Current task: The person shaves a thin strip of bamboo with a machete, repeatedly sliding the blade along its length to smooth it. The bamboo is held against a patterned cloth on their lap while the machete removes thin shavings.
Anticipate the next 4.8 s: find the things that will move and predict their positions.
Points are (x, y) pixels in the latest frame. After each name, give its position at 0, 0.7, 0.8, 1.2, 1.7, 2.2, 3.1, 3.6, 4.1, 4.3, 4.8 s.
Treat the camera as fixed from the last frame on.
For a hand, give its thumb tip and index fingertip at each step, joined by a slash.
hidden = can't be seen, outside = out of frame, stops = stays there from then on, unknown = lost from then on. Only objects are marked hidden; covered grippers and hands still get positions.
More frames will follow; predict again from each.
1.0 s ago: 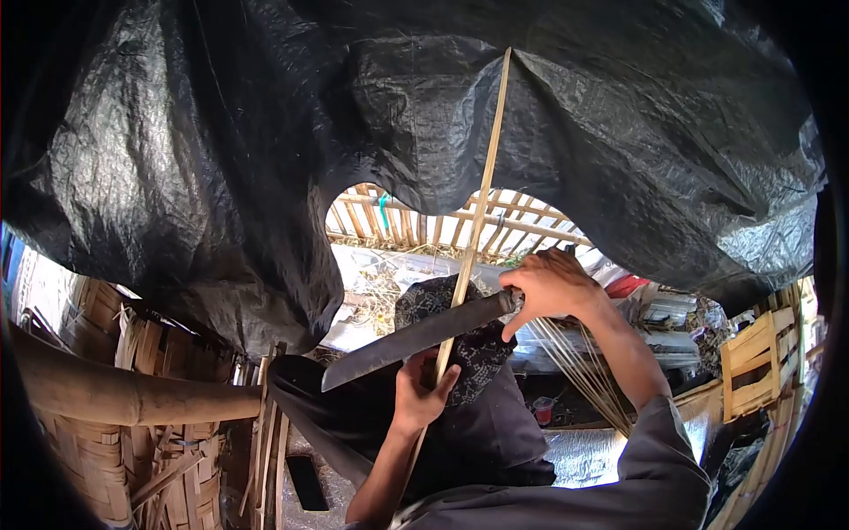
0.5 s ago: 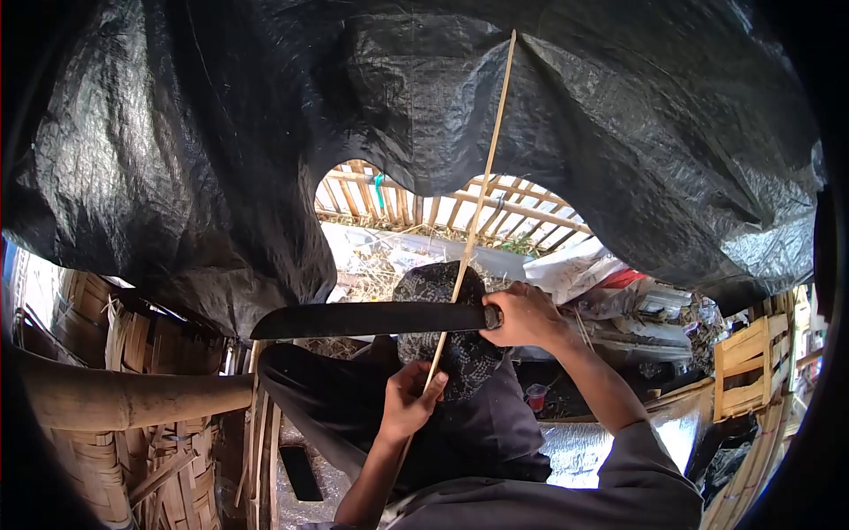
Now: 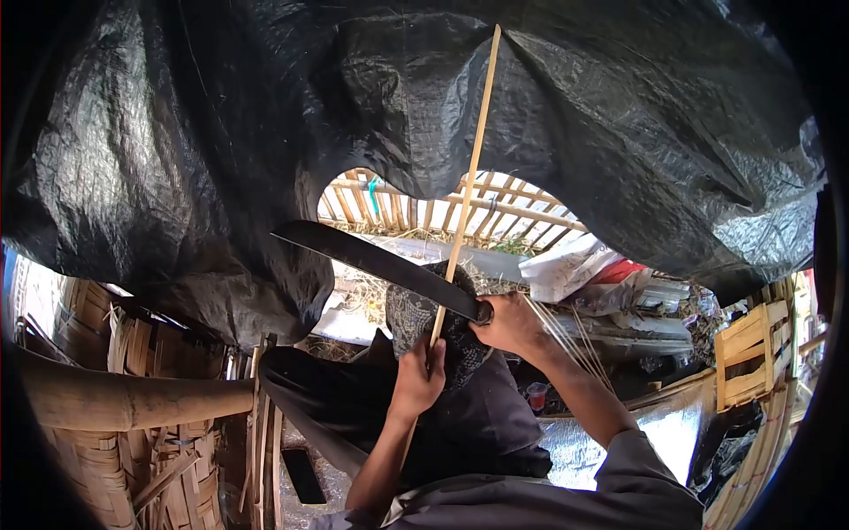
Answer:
long dark-bladed machete: (393, 269) (371, 281) (377, 272) (387, 264) (385, 275) (419, 240) (395, 346) (398, 329) (410, 320) (412, 332) (552, 228)
long thin bamboo strip: (455, 254) (454, 252) (455, 254) (447, 256) (441, 258) (450, 324) (450, 318) (451, 325) (457, 338) stops
left hand: (440, 343)/(437, 353) (443, 338)/(439, 345) (444, 346)/(439, 352) (432, 339)/(428, 342) (429, 346)/(422, 348) (446, 414)/(443, 421) (449, 375)/(442, 365) (447, 393)/(440, 390) (446, 420)/(438, 422) (444, 415)/(439, 419) (443, 405)/(450, 420)
right hand: (469, 323)/(475, 305) (462, 310)/(464, 297) (464, 308)/(464, 295) (472, 309)/(476, 300) (470, 310)/(470, 304) (482, 303)/(493, 302) (487, 360)/(491, 353) (486, 355)/(494, 345) (493, 362)/(503, 348) (500, 370)/(507, 356) (506, 341)/(526, 340)

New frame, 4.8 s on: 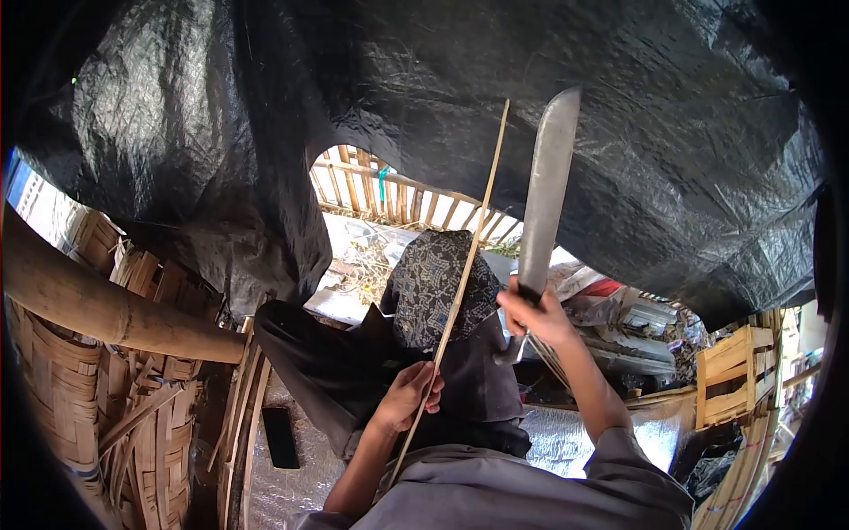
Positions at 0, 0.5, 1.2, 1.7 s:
long dark-bladed machete: (544, 205) (483, 217) (416, 266) (410, 298)
long thin bamboo strip: (458, 299) (458, 287) (450, 279) (445, 286)
left hand: (432, 362)/(437, 378) (440, 332)/(444, 348) (438, 301)/(448, 327) (434, 312)/(442, 334)
right hand: (498, 300)/(515, 302) (498, 271)/(506, 304) (449, 285)/(470, 272) (446, 311)/(474, 295)

